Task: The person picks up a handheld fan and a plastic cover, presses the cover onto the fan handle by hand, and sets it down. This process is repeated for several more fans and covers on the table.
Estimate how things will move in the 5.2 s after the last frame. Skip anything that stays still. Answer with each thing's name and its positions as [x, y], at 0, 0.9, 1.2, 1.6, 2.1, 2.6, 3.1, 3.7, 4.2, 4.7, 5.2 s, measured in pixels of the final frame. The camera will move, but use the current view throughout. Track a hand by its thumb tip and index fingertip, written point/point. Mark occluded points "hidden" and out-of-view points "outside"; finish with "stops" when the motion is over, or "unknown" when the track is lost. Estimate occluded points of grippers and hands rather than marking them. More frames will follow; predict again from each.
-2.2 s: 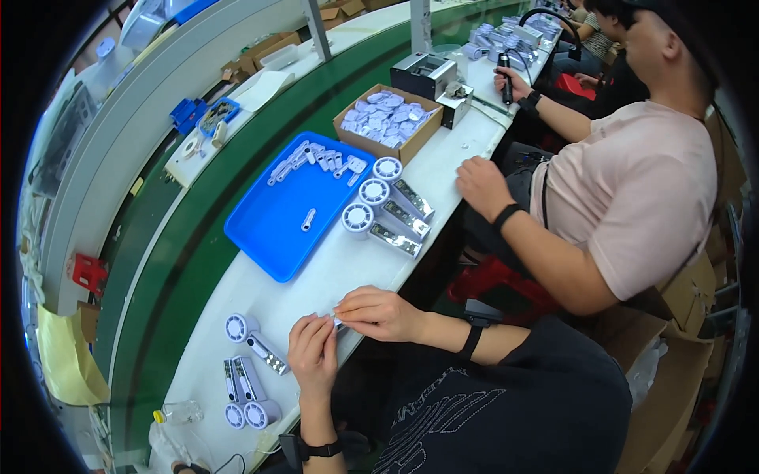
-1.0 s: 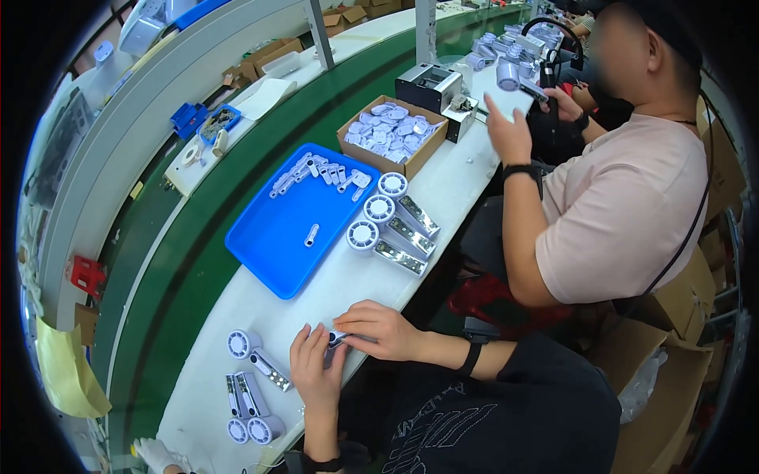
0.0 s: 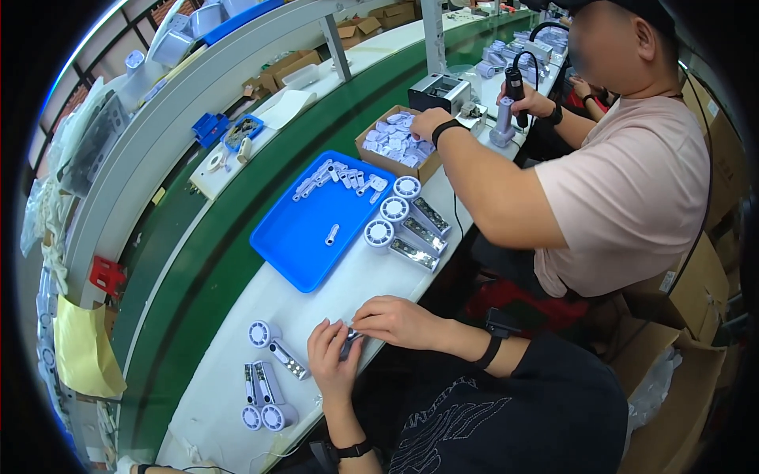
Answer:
lavender handheld fan: [349, 342] [351, 335] [353, 338] [355, 336] [359, 332] [363, 331] [363, 333] [364, 330] [362, 324] [361, 318] [206, 362]
small lavender plastic cover: [352, 334] [357, 326] [360, 331] [359, 327] [356, 327] [359, 327] [360, 328] [362, 326] [359, 321] [356, 317] hidden
left hand: [356, 342]/[344, 328] [357, 341]/[334, 322] [361, 341]/[338, 323] [360, 340]/[341, 323] [354, 337]/[347, 325] [356, 340]/[351, 330] [361, 343]/[356, 329] [364, 340]/[355, 327] [362, 337]/[349, 317] [354, 338]/[344, 314] [218, 374]/[202, 375]
right hand: [365, 335]/[357, 325] [358, 337]/[352, 325] [363, 333]/[357, 322] [370, 329]/[360, 317] [375, 326]/[365, 320] [375, 328]/[366, 321] [373, 327]/[365, 322] [376, 331]/[365, 322] [383, 329]/[363, 310] [367, 299]/[356, 277] [328, 235]/[328, 233]

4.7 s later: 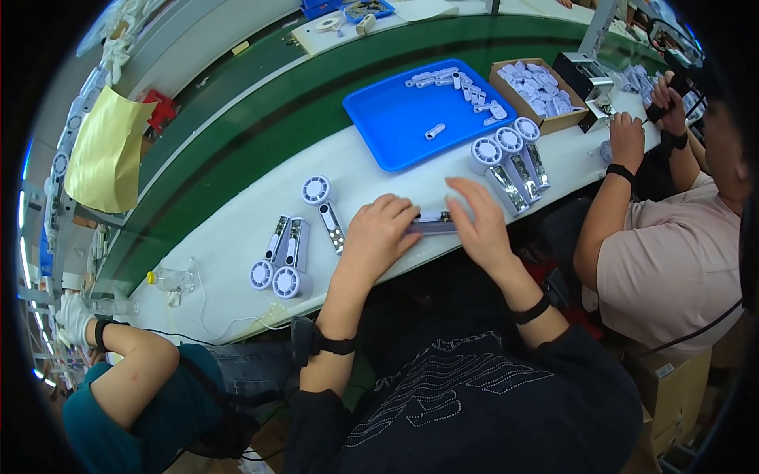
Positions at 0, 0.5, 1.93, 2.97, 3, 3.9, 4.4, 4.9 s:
lavender handheld fan: [427, 222] [235, 204] [253, 227] stops
small lavender plastic cover: [427, 217] hidden [252, 220] stops
lavender handheld fan: [497, 172] [497, 172] [402, 219] [412, 220] stops
small lavender plastic cover: [435, 132] [417, 132] [416, 212] [416, 217] [416, 217] [409, 220] [406, 226] [406, 227]
left hand: [412, 237]/[417, 208] [243, 219]/[226, 215] [402, 226]/[395, 201] [406, 226]/[407, 213] [405, 227]/[406, 213] [398, 226]/[398, 215] [394, 234]/[397, 222] [395, 233]/[398, 221]
right hand: [447, 206]/[448, 180] [426, 132]/[425, 130] [432, 216]/[428, 206] [426, 224]/[423, 214] [426, 225]/[422, 214] [422, 228]/[419, 219] [419, 233]/[414, 223] [419, 233]/[413, 221]

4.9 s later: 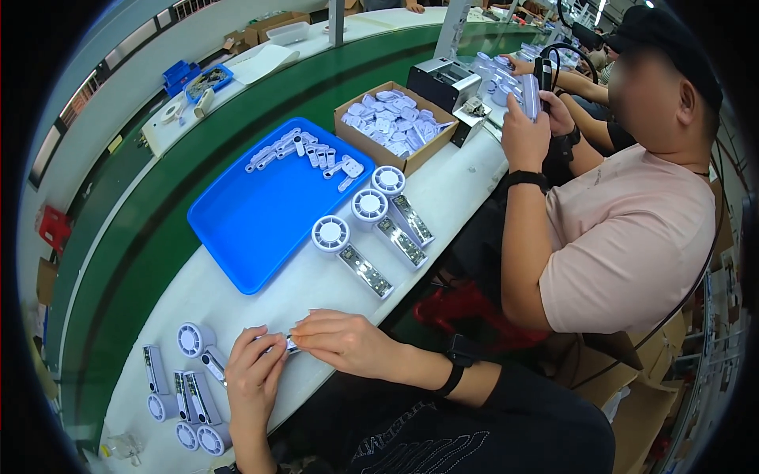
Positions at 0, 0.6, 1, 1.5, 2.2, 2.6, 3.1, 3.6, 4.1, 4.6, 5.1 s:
lavender handheld fan: [289, 348] [291, 347] [289, 345] [284, 340] [273, 336] [272, 333] [271, 343] [281, 356] [286, 356] [277, 351] [287, 344]
small lavender plastic cover: [292, 344] [294, 341] [290, 340] [284, 335] [278, 331] [280, 330] [285, 337] [291, 350] [300, 345] [284, 342] [288, 335]
left hand: [283, 356]/[280, 344] [283, 355]/[279, 344] [282, 354]/[277, 343] [275, 348]/[273, 337] [281, 346]/[257, 324] [280, 344]/[259, 320] [287, 348]/[247, 329] [297, 359]/[252, 340] [312, 365]/[262, 339] [296, 355]/[250, 335] [291, 349]/[267, 328]
right hand: [306, 349]/[294, 340] [308, 349]/[298, 330] [306, 348]/[296, 330] [300, 342]/[291, 328] [291, 344]/[282, 324] [283, 344]/[277, 324] [279, 350]/[275, 329] [293, 362]/[283, 340] [302, 362]/[292, 337] [302, 341]/[288, 336] [303, 333]/[290, 326]

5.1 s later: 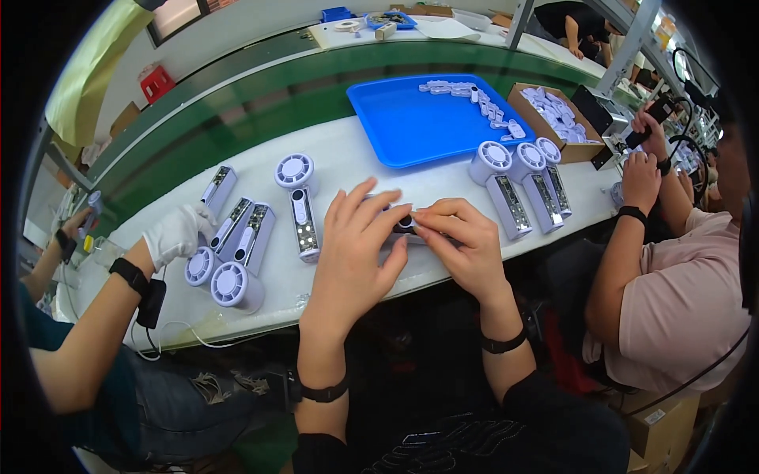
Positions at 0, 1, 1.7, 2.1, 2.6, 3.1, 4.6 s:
left hand: [401, 239]/[396, 198] [398, 233]/[406, 219] [399, 245]/[406, 217] [403, 241]/[398, 199] [402, 239]/[396, 193] [411, 232]/[404, 206] [399, 238]/[400, 215]
right hand: [422, 230]/[416, 214] [424, 234]/[420, 220] [424, 247]/[426, 219] [426, 243]/[424, 215] [421, 225]/[421, 211] [422, 225]/[420, 211] [412, 235]/[409, 213]

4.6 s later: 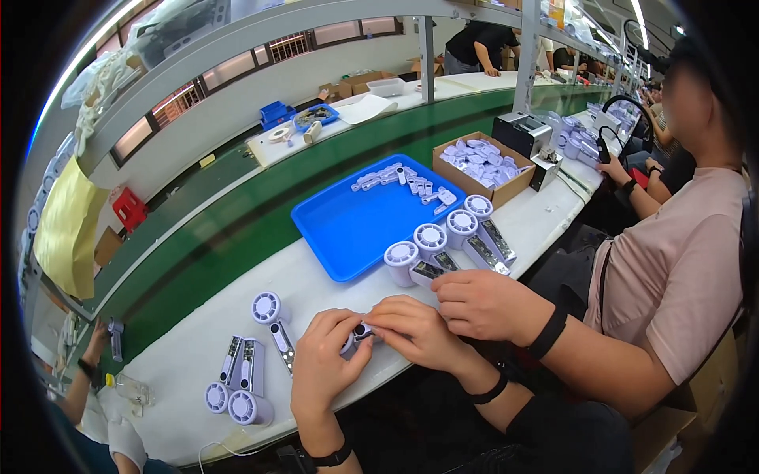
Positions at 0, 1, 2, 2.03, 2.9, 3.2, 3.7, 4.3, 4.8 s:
lavender handheld fan: [358, 335] [356, 341] [362, 339] [362, 338] [366, 332] [370, 336] [370, 338] stops
right hand: [375, 334]/[367, 319] [372, 337]/[365, 321] [373, 339]/[373, 325] [372, 339]/[373, 325] [375, 335]/[371, 320] [381, 337]/[375, 323] [383, 337]/[375, 325] [387, 339]/[376, 328] [384, 342]/[379, 331]

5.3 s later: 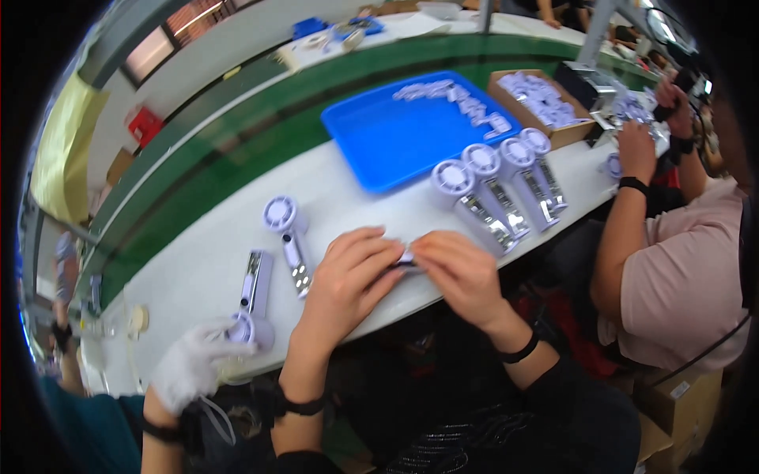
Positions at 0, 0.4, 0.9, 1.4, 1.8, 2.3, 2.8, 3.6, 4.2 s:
lavender handheld fan: [403, 262] [399, 267] [400, 264] [403, 254] [377, 335] [310, 343] [317, 352] [297, 342] [213, 293]
left hand: [392, 272]/[392, 251] [397, 278]/[391, 256] [394, 278]/[393, 248] [391, 270]/[399, 241] [369, 368]/[290, 309] [352, 399]/[358, 328] [340, 402]/[359, 337] [319, 417]/[357, 328] [219, 287]/[204, 282]
right hand: [416, 264]/[415, 252] [418, 264]/[416, 250] [415, 280]/[413, 250] [414, 267]/[414, 232] [399, 381]/[379, 338] [358, 408]/[344, 381] [340, 414]/[346, 383] [320, 412]/[327, 370] [375, 116]/[397, 112]

